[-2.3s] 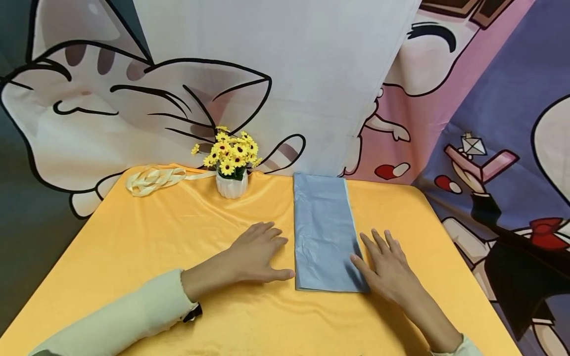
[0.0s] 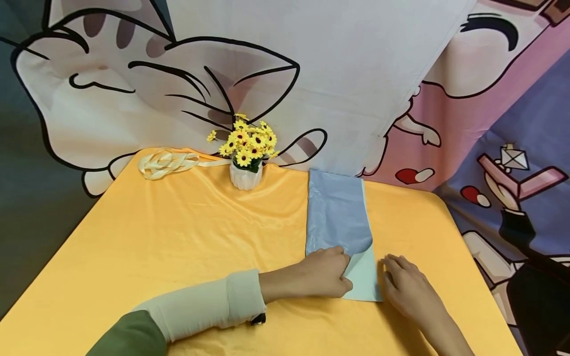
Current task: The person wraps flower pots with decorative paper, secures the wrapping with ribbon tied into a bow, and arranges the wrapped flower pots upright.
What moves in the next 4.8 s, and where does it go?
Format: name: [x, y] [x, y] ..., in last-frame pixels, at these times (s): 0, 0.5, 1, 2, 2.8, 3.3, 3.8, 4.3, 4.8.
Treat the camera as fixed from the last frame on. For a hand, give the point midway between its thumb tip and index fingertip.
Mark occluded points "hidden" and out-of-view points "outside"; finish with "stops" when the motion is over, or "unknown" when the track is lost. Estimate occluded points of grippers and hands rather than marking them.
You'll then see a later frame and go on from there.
blue and mint wrapping paper: [339, 232] [339, 232] [339, 232] [322, 236] [318, 236] [318, 235] [325, 233] [322, 233] [320, 232]
left hand: [339, 285] [331, 274] [325, 257] [276, 262] [264, 289] [260, 258] [272, 244] [269, 250] [269, 245]
right hand: [382, 268] [355, 264] [344, 268] [352, 274] [357, 276] [359, 275] [358, 284] [359, 283] [361, 288]

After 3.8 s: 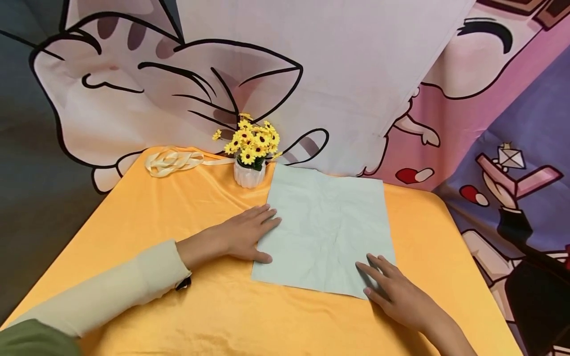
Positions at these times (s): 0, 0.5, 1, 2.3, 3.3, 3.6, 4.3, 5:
white pot of yellow flowers: [250, 156] [250, 156] [250, 156] [251, 156] [250, 154] [253, 151] [292, 167] [340, 192]
left hand: [275, 241] [272, 246] [272, 241] [248, 168] [248, 166] [247, 163] [276, 177] [320, 195]
right hand: [359, 279] [359, 278] [362, 283] [371, 285] stops

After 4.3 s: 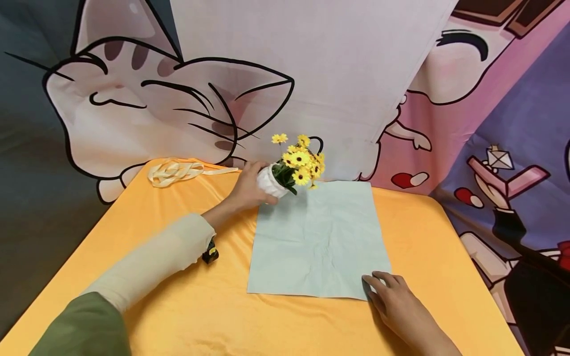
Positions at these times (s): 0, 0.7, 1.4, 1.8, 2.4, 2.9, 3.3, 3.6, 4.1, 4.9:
white pot of yellow flowers: [287, 173] [334, 196] [365, 216] [367, 217] [368, 218] [369, 219] [368, 220] [368, 220] [365, 220] [359, 218]
left hand: [273, 183] [315, 200] [346, 214] [349, 216] [352, 215] [353, 216] [354, 217] [356, 213] [314, 196] [260, 216]
right hand: [368, 289] [367, 289] [366, 289] [366, 289] [365, 290] [366, 290] [367, 290] [366, 291] [368, 284] [348, 224]

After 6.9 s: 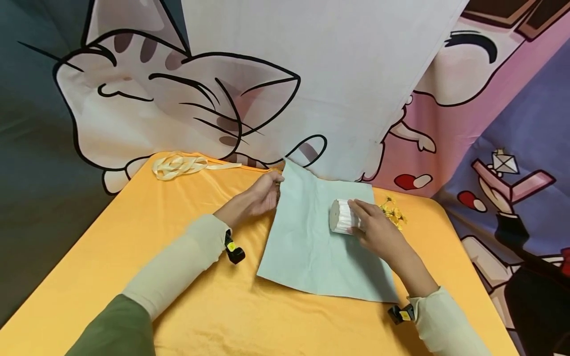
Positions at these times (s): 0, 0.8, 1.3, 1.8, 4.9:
blue and mint wrapping paper: [321, 233] [325, 235] [333, 238] [345, 239] [360, 228]
white pot of yellow flowers: [361, 219] [362, 218] [363, 218] [363, 218] [393, 218]
left hand: [283, 181] [302, 187] [325, 211] [336, 209] [342, 206]
right hand: [351, 216] [350, 215] [351, 216] [350, 216] [384, 188]

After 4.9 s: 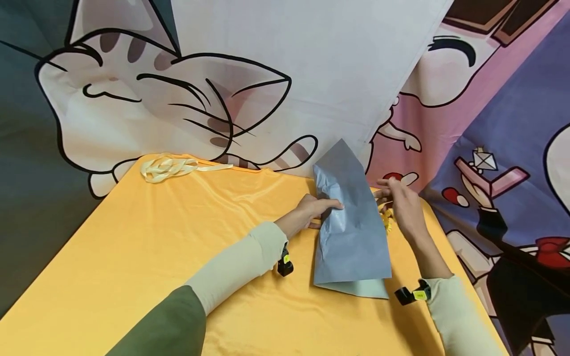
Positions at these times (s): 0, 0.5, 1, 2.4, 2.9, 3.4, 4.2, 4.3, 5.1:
blue and mint wrapping paper: [351, 225] [353, 225] [352, 226] [353, 236] [356, 219] [353, 211] [341, 208] [341, 207] [337, 205]
white pot of yellow flowers: [383, 215] hidden hidden hidden [384, 216] [367, 193] [346, 181] stops
left hand: [333, 205] [332, 203] [324, 199] [338, 196] [347, 202] [340, 205] [332, 212] [332, 210] [328, 208]
right hand: [374, 186] [373, 210] [349, 206] [341, 207] [334, 235] [342, 234] [345, 217] [344, 216] [338, 215]

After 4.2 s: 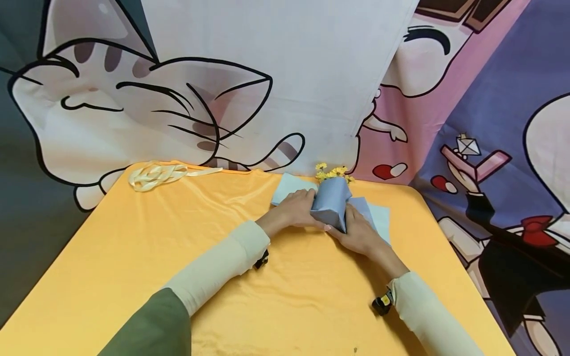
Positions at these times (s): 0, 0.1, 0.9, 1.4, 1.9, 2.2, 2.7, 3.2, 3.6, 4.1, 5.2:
blue and mint wrapping paper: [331, 204] [331, 203] [328, 201] [291, 200] [274, 207] [275, 206] [274, 206] [273, 210] [274, 215] stops
white pot of yellow flowers: [334, 176] [334, 175] [330, 175] [290, 173] [271, 178] stops
left hand: [322, 208] [322, 207] [318, 205] [282, 204] [267, 214] [266, 213] [265, 204] [266, 204] [267, 206] [220, 200] [239, 191]
right hand: [336, 213] [335, 211] [329, 211] [296, 210] [282, 218] [282, 218] [286, 213] [275, 204] [264, 208] stops

